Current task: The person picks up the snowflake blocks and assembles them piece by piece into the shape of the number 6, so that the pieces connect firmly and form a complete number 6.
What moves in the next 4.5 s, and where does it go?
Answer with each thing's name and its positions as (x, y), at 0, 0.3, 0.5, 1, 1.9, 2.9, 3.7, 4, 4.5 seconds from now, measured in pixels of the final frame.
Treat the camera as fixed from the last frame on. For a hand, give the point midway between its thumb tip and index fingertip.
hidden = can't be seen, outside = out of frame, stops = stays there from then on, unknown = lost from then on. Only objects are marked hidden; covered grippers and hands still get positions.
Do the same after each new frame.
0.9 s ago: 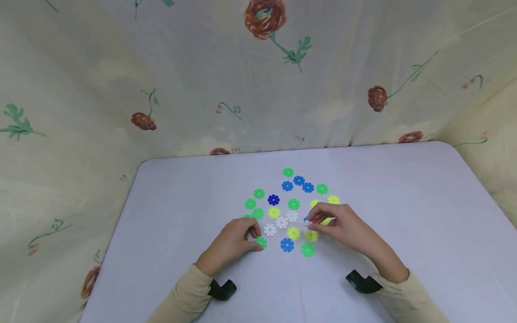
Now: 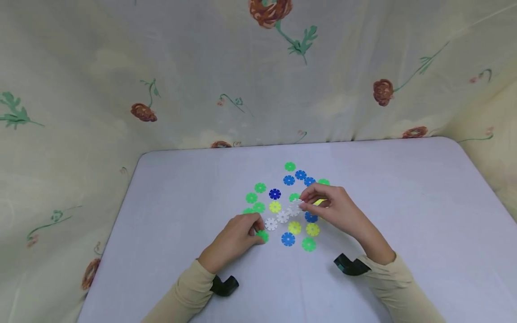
white snowflake block: (296, 205) (295, 206) (294, 206) (289, 206) (284, 210) (282, 211) (275, 205) stops
green snowflake block: (263, 236) (259, 225) (260, 216) (270, 207) (272, 210) (272, 210) (266, 205) stops
left hand: (269, 232) (265, 216) (265, 208) (274, 201) (276, 204) (275, 204) (271, 198) stops
right hand: (303, 202) (302, 200) (301, 199) (296, 203) (290, 209) (287, 210) (289, 236) stops

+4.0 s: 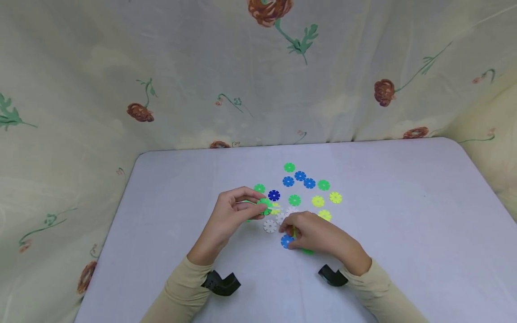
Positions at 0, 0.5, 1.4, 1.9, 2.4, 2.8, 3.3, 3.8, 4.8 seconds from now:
white snowflake block: (275, 207) (274, 208) (274, 207) (273, 207) (275, 208) (275, 209) (274, 208) (271, 205) (266, 194)
green snowflake block: (265, 207) (265, 207) (264, 206) (264, 206) (267, 208) (266, 209) (265, 205) (262, 197) (261, 185)
blue snowflake block: (287, 241) (287, 239) (289, 206) (289, 206) (288, 209) (286, 210) (284, 212) (276, 211) (273, 203)
left hand: (270, 200) (270, 200) (270, 200) (270, 201) (271, 202) (272, 204) (271, 198) (282, 211) (273, 203)
right hand: (288, 237) (289, 234) (295, 201) (294, 202) (294, 205) (291, 206) (289, 208) (285, 209) (294, 226)

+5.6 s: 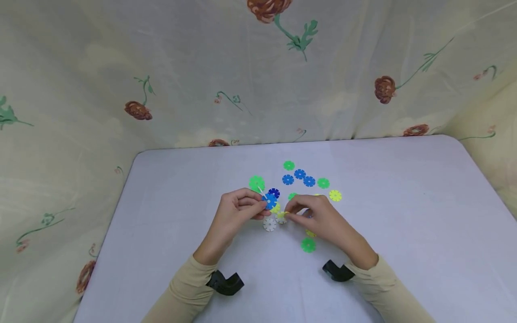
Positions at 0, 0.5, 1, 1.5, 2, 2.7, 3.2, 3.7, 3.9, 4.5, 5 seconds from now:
yellow snowflake block: (283, 214) (284, 203) (282, 207) (281, 209) (281, 210) (279, 206) (278, 199) (278, 198) (279, 199) (282, 203) (282, 205)
blue snowflake block: (310, 216) (310, 216) (310, 216) (310, 216) (310, 216) (310, 216) (310, 215) (313, 216) (313, 215) (295, 201) (294, 203)
right hand: (289, 213) (291, 203) (288, 208) (287, 210) (286, 211) (289, 204) (308, 213) (312, 214) (311, 213) (301, 199) (299, 201)

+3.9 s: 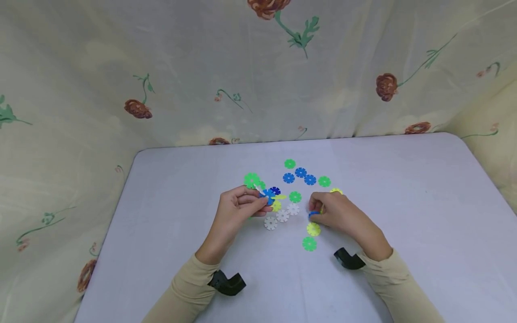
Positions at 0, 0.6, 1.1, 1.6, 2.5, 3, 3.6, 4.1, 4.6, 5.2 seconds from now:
white snowflake block: (258, 188) (263, 192) (263, 194) (261, 196) (256, 195) (259, 199) (259, 195) (264, 187) (263, 182) (258, 173)
green snowflake block: (252, 180) (255, 183) (256, 185) (254, 186) (248, 188) (251, 190) (253, 185) (261, 177) (262, 171) (258, 163)
blue snowflake block: (267, 196) (271, 200) (271, 202) (268, 203) (266, 202) (268, 205) (268, 203) (265, 199) (264, 193) (258, 186)
yellow snowflake block: (279, 197) (283, 201) (283, 203) (279, 206) (278, 202) (280, 205) (279, 205) (275, 205) (273, 201) (265, 193)
blue snowflake block: (314, 214) (296, 200) (295, 202) (290, 205) (290, 201) (292, 204) (289, 207) (283, 212) (283, 207) (274, 201)
left hand: (271, 197) (274, 199) (274, 202) (271, 203) (270, 202) (273, 204) (272, 203) (271, 199) (281, 207) (274, 202)
right hand: (312, 212) (302, 198) (299, 200) (295, 204) (294, 200) (296, 204) (294, 206) (290, 205) (289, 201) (304, 217)

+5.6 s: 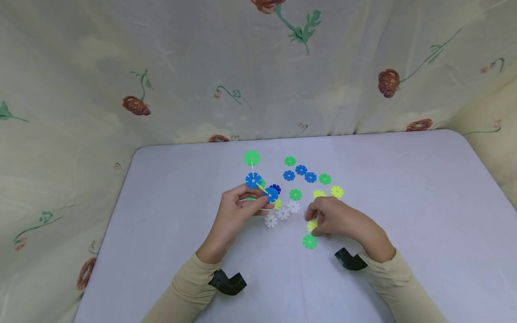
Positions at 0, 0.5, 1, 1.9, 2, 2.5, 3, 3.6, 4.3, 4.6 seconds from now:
white snowflake block: (253, 169) (254, 168) (258, 173) (259, 175) (258, 176) (259, 178) (259, 179) (252, 170) stops
green snowflake block: (252, 158) (253, 158) (258, 162) (259, 164) (259, 165) (259, 167) (259, 168) (252, 159) stops
blue snowflake block: (254, 180) (255, 181) (259, 185) (259, 186) (258, 187) (259, 190) (259, 191) (252, 182) stops
yellow snowflake block: (263, 188) (263, 188) (267, 193) (268, 195) (267, 195) (267, 199) (267, 200) (260, 191) stops
blue snowflake block: (271, 195) (272, 195) (276, 201) (276, 203) (276, 204) (275, 207) (276, 208) (270, 199) stops
yellow snowflake block: (312, 225) (312, 224) (292, 200) (289, 204) (288, 204) (287, 208) (285, 210) (281, 199) stops
green snowflake block: (309, 241) (309, 241) (309, 241) (309, 241) (309, 241) (309, 241) (309, 241) (309, 241) (305, 235) (295, 207)
left hand: (271, 196) (272, 196) (276, 200) (277, 202) (277, 203) (278, 206) (279, 207) (272, 200) stops
right hand: (312, 223) (312, 221) (299, 199) (294, 204) (294, 205) (294, 207) (292, 208) (298, 223) (310, 230) (300, 205)

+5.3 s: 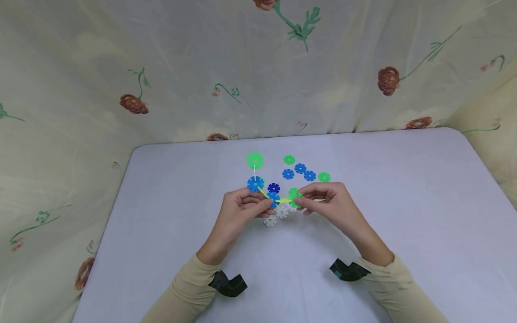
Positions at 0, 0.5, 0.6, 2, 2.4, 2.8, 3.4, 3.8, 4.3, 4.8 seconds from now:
white snowflake block: (255, 171) (257, 174) (257, 174) (261, 165) (265, 168) (259, 157) (258, 155) (260, 155) (264, 156) (265, 158)
green snowflake block: (255, 161) (257, 163) (258, 163) (267, 154) (271, 158) (264, 147) (264, 146) (266, 146) (270, 148) (272, 149)
blue snowflake block: (255, 184) (257, 186) (257, 186) (258, 176) (258, 178) (251, 167) (251, 165) (253, 165) (256, 165) (257, 167)
yellow snowflake block: (263, 193) (265, 196) (265, 196) (262, 186) (260, 188) (254, 179) (254, 177) (255, 177) stops
blue snowflake block: (273, 200) (274, 203) (273, 203) (268, 197) (263, 198) (256, 189) stops
yellow snowflake block: (284, 200) (285, 204) (284, 204) (279, 202) (274, 204) (268, 196) (267, 194) (267, 195) stops
green snowflake block: (296, 201) (295, 205) (295, 205) (288, 204) (282, 207) (277, 200) (276, 200) (277, 201) (279, 203) (280, 205)
yellow snowflake block: (324, 211) (324, 211) (324, 211) (324, 211) (324, 211) (324, 211) (327, 208) (305, 194) (295, 202) (291, 205)
left hand: (275, 200) (275, 203) (275, 203) (282, 204) (284, 205) (278, 199) (277, 200) (277, 199) (279, 201) (280, 203)
right hand: (299, 197) (297, 200) (297, 201) (295, 199) (288, 205) (309, 197) (326, 206) (308, 195) (298, 202) (296, 203)

